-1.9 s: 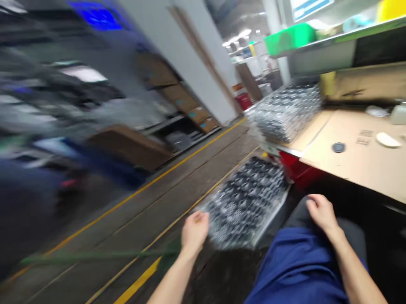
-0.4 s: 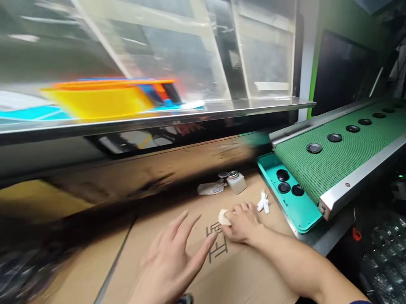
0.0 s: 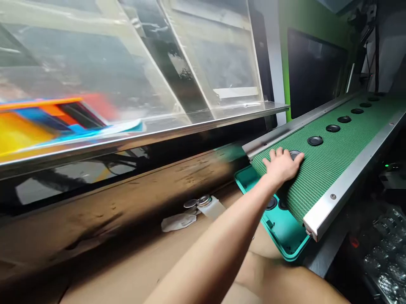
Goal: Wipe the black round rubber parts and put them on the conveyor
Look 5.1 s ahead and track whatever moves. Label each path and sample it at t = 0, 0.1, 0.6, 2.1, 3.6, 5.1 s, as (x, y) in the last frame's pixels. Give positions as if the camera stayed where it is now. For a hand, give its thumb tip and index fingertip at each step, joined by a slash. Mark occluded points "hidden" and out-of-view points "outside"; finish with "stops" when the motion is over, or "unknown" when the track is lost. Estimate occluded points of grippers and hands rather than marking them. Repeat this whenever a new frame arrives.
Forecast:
cream half-round sponge: (193, 259) (193, 259) (193, 261) outside (177, 295) (177, 295)
small white cloth: (246, 224) (246, 224) (246, 224) (246, 224) (186, 199) outside
black round rubber part: (295, 155) (294, 153) outside outside outside outside
left hand: (301, 153)/(290, 151) (302, 156)/(297, 151) outside outside/(139, 286) outside/(133, 283) (117, 300)/(122, 301)

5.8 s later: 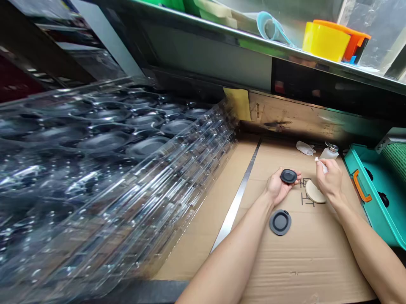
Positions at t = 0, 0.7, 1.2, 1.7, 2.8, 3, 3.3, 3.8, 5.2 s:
small white cloth: (322, 165) (329, 176) (292, 174) (292, 180) (331, 172) (335, 179) (332, 181) (333, 181) (333, 192)
right hand: (320, 162)/(317, 162) (326, 173)/(324, 172) (296, 177)/(293, 176) (291, 181)/(289, 183) (327, 167)/(324, 168) (331, 178)/(329, 177) stops

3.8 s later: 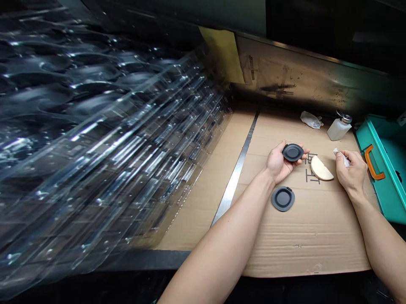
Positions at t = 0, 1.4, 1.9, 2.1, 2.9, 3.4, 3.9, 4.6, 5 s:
cream half-round sponge: (321, 169) (321, 169) (321, 169) (321, 169) (321, 169) (321, 169) (318, 165) (296, 157) (307, 145)
small white cloth: (343, 159) (342, 170) stops
black round rubber part: hidden outside outside outside outside (348, 141) (289, 152) (301, 153) (296, 153)

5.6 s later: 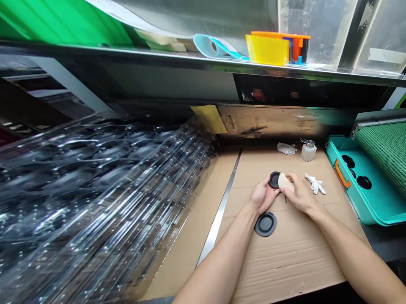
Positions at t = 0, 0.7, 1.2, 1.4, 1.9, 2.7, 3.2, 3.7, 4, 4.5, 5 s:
cream half-round sponge: (285, 182) (280, 179) (284, 171) (282, 171) (295, 173) (291, 183) stops
small white cloth: (315, 184) (315, 184) (315, 184) (315, 184) (315, 184) (307, 176) (284, 178) stops
black round rubber part: (275, 180) (274, 183) (278, 181) (276, 180) (270, 180) (266, 178) (279, 190) (281, 192) stops
left hand: (271, 174)/(281, 173) (272, 175)/(281, 174) (273, 175)/(283, 173) (272, 175)/(283, 173) (264, 172)/(273, 168) (258, 171)/(275, 171) (277, 173)/(286, 194) (282, 175)/(287, 195) stops
right hand: (284, 185)/(285, 175) (283, 179)/(285, 171) (281, 178)/(285, 168) (278, 181)/(283, 170) (297, 171)/(299, 167) (308, 178)/(309, 179) (284, 184)/(283, 188) (286, 185)/(287, 191) (288, 187)/(290, 193) stops

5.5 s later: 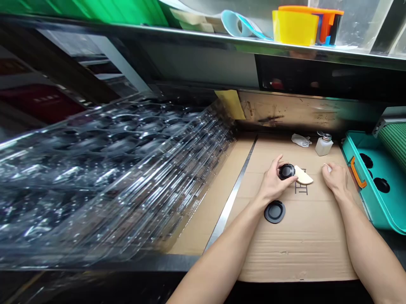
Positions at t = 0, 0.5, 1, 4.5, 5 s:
small white cloth: (329, 168) (328, 167) (322, 165) hidden (328, 176)
black round rubber part: (287, 172) (290, 174) (279, 168) hidden (268, 210)
black round rubber part: hidden hidden hidden outside (309, 159)
left hand: (297, 175)/(284, 155) (300, 182)/(285, 152) (274, 159)/(286, 161) outside (318, 158)/(308, 149)
right hand: (326, 166)/(325, 170) (324, 164)/(323, 166) (318, 164)/(317, 161) unknown

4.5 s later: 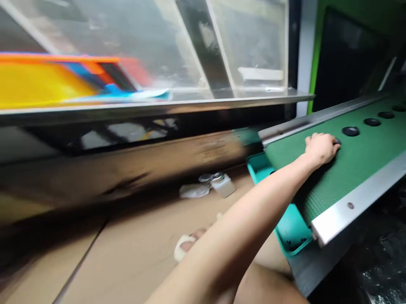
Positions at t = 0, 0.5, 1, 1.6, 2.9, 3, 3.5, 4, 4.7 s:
cream half-round sponge: hidden (189, 241) (150, 266) (162, 255) (196, 251) (196, 251) hidden hidden hidden
small white cloth: hidden (228, 224) (228, 224) (228, 224) (216, 220) (207, 223) (116, 274) (133, 262) (134, 264)
black round rubber part: (336, 142) (156, 238) (129, 275) (138, 269) (136, 263) (136, 266) (134, 279) (143, 274) (144, 274)
left hand: (341, 146)/(338, 146) (167, 232)/(158, 220) (138, 260)/(143, 251) (139, 252)/(149, 244) (119, 260)/(138, 247) (122, 258)/(143, 247) (134, 255)/(144, 256) (140, 253)/(147, 256) (143, 252)/(155, 250)

